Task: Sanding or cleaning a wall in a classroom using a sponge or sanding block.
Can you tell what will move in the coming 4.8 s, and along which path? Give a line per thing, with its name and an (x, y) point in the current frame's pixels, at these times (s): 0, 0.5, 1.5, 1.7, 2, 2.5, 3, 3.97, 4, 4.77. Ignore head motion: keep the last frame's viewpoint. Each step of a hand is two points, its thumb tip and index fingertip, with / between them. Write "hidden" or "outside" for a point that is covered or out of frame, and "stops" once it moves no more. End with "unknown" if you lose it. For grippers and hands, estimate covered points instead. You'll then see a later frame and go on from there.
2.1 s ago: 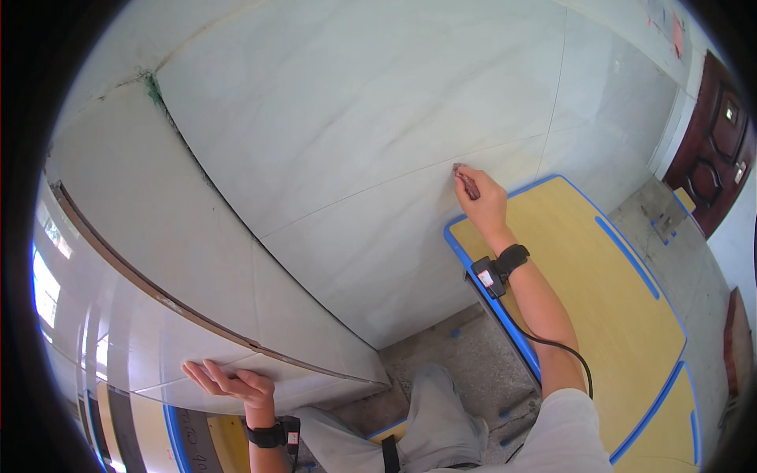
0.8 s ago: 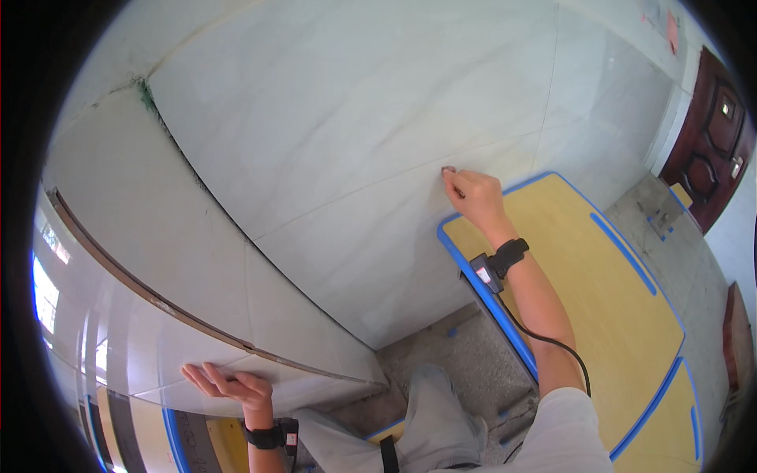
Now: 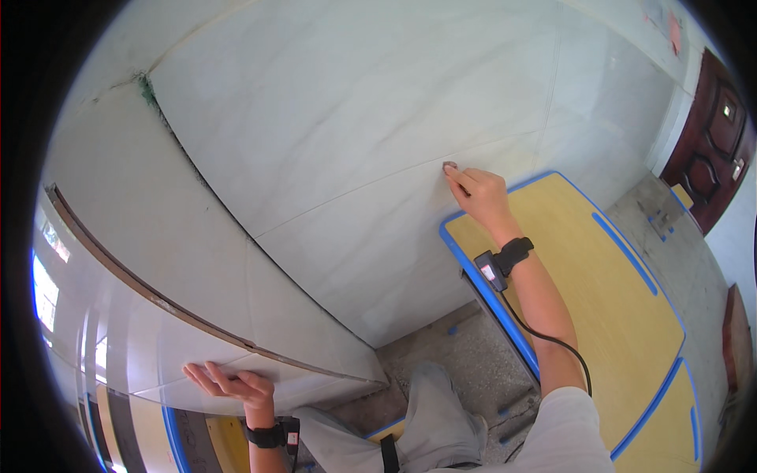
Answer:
small reddish-brown scouring pad: (451, 168) (451, 169) (451, 173) (451, 168) (449, 169) (452, 170) (453, 167) (454, 174) (454, 174) (468, 174)

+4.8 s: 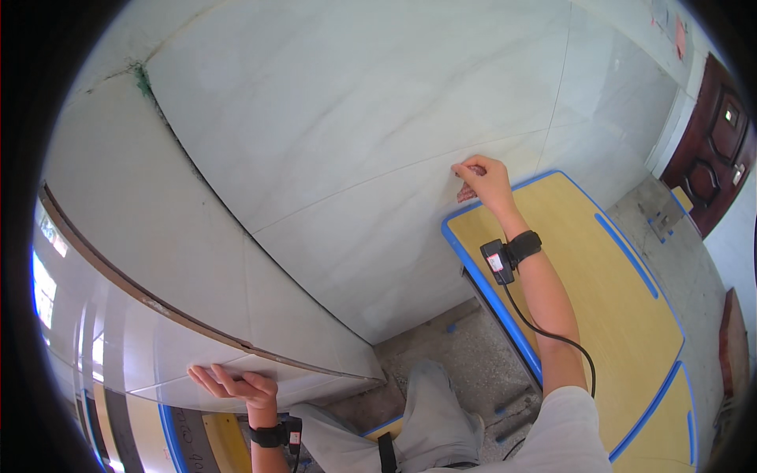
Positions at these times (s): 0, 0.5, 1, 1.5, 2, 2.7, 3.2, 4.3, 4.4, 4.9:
small reddish-brown scouring pad: (473, 171) (474, 170) (471, 170) (450, 174) (469, 132) (383, 203) (401, 278) (342, 304) (338, 292) (348, 299)
left hand: (242, 374)/(211, 364) (241, 373)/(209, 364) (240, 374)/(209, 364) (242, 373)/(211, 363) (242, 370)/(213, 359) (350, 399)/(334, 382) (370, 391)/(374, 396) (379, 409)/(375, 406) stops
right hand: (457, 167)/(459, 174) (455, 164)/(458, 172) (453, 166)/(457, 175) (443, 169)/(448, 164) (464, 133)/(467, 122) (378, 201)/(367, 192) (393, 275)/(398, 273) (346, 311)/(336, 304) (348, 301)/(339, 292) (353, 309)/(344, 304)

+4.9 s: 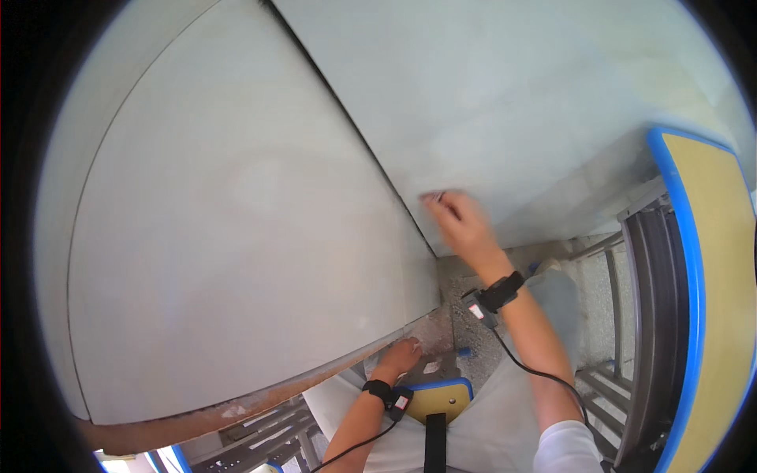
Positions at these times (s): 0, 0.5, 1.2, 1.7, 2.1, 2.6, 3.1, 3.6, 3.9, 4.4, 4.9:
small reddish-brown scouring pad: (434, 197) (438, 190) (433, 201) (511, 143) (472, 142) (566, 105) (578, 80) (590, 101) outside outside (403, 162)
left hand: (419, 348)/(417, 341) (421, 347)/(419, 340) (422, 344)/(419, 337) (417, 344)/(414, 335) (417, 345)/(414, 338) (421, 347)/(419, 339) (425, 343)/(422, 335) (431, 334)/(427, 326) (433, 331)/(430, 323) (433, 335)/(429, 326) (420, 337)/(416, 330)
right hand: (437, 215)/(427, 203) (433, 202)/(429, 196) (436, 210)/(423, 202) (511, 161)/(512, 144) (461, 163)/(456, 147) (543, 103)/(548, 87) (567, 75)/(575, 64) (584, 89)/(583, 84) outside unknown

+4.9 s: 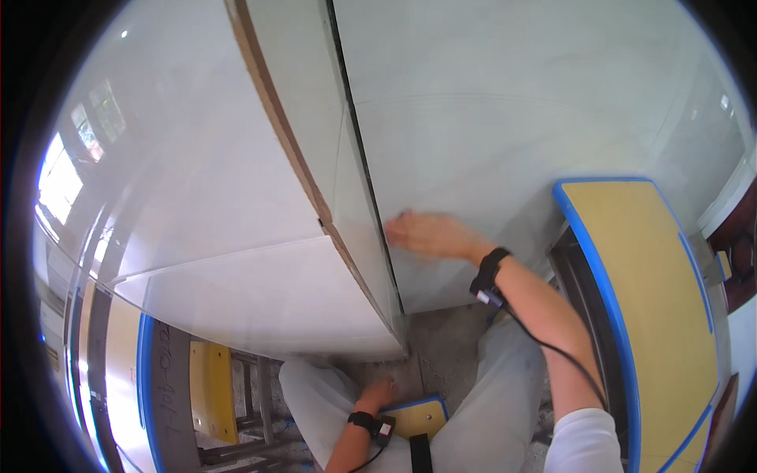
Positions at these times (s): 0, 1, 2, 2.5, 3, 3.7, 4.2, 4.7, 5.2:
small reddish-brown scouring pad: (399, 221) (471, 150) (453, 260) (465, 266) (450, 279) (460, 317) (441, 294) (421, 290) (442, 294)
left hand: (396, 385)/(391, 381) (412, 390)/(408, 382) (405, 391)/(401, 386) (405, 392)/(401, 386) (402, 395)/(398, 389) (398, 393)/(394, 387) (390, 399)/(386, 395) (395, 395)/(391, 390) (395, 391)/(392, 384)
right hand: (414, 238)/(391, 230) (477, 161)/(461, 144) (446, 265)/(448, 260) (456, 262)/(464, 266) (448, 277)/(456, 284) (454, 315)/(457, 319) (439, 289)/(438, 290) (423, 286)/(424, 289) (444, 295)/(443, 291)

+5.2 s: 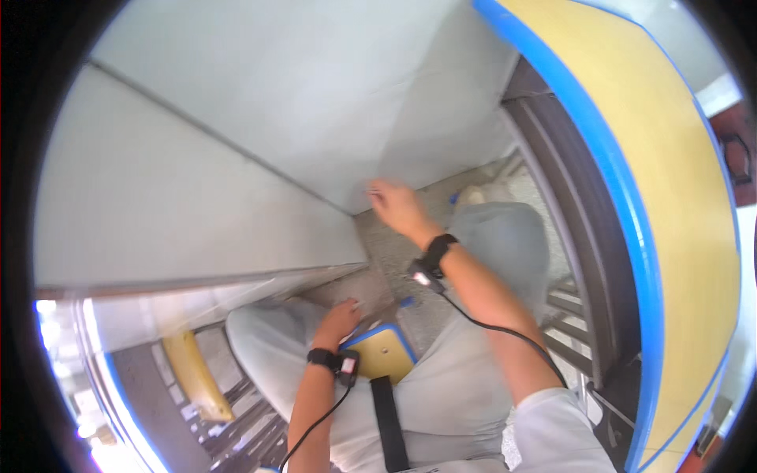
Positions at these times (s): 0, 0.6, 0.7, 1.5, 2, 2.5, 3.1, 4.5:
small reddish-brown scouring pad: (374, 193) (331, 215) (322, 227) (264, 212) (266, 250) (259, 229) (260, 232) (252, 174)
left hand: (360, 309)/(357, 300) (293, 303)/(290, 297) (275, 308)/(274, 299) (255, 313)/(257, 310) (252, 315)/(253, 312) (252, 313)/(254, 310) (251, 312)/(252, 309) (255, 317)/(256, 315)
right hand: (376, 194)/(375, 188) (328, 215)/(330, 210) (320, 225)/(321, 219) (267, 219)/(266, 214) (274, 258)/(268, 252) (270, 240)/(266, 238) (272, 243)/(267, 240) (259, 179)/(256, 177)

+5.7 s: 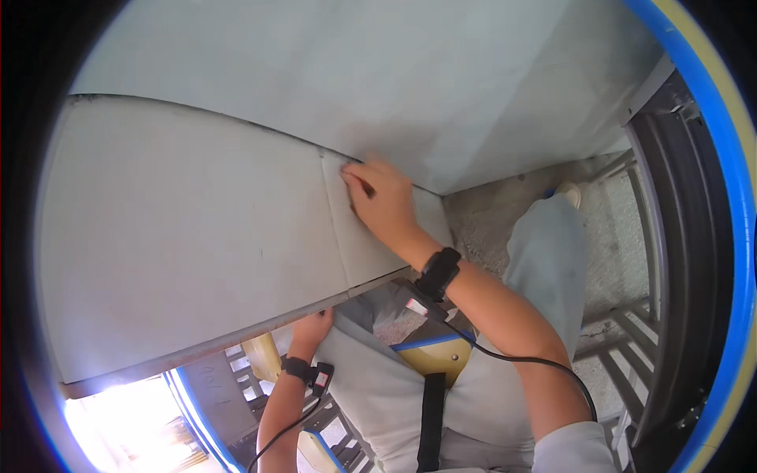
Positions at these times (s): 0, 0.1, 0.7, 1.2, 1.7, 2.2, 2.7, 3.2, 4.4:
small reddish-brown scouring pad: (349, 170) (357, 183) (361, 183) (360, 173) (335, 175) (348, 181) (340, 195) (360, 192) (370, 197)
left hand: (328, 303)/(325, 297) (327, 304)/(324, 297) (333, 308)/(326, 294) (333, 311)/(326, 298) (332, 311)/(324, 298) (328, 312)/(320, 298) (328, 320)/(321, 306) (330, 323)/(324, 310) (328, 329)/(323, 317)
right hand: (346, 170)/(343, 165) (356, 185)/(354, 180) (357, 183)/(354, 179) (353, 184)/(349, 180) (358, 188)/(352, 181) (368, 189)/(363, 185) (363, 201)/(355, 199) (358, 198)/(353, 193) (373, 197)/(371, 198)

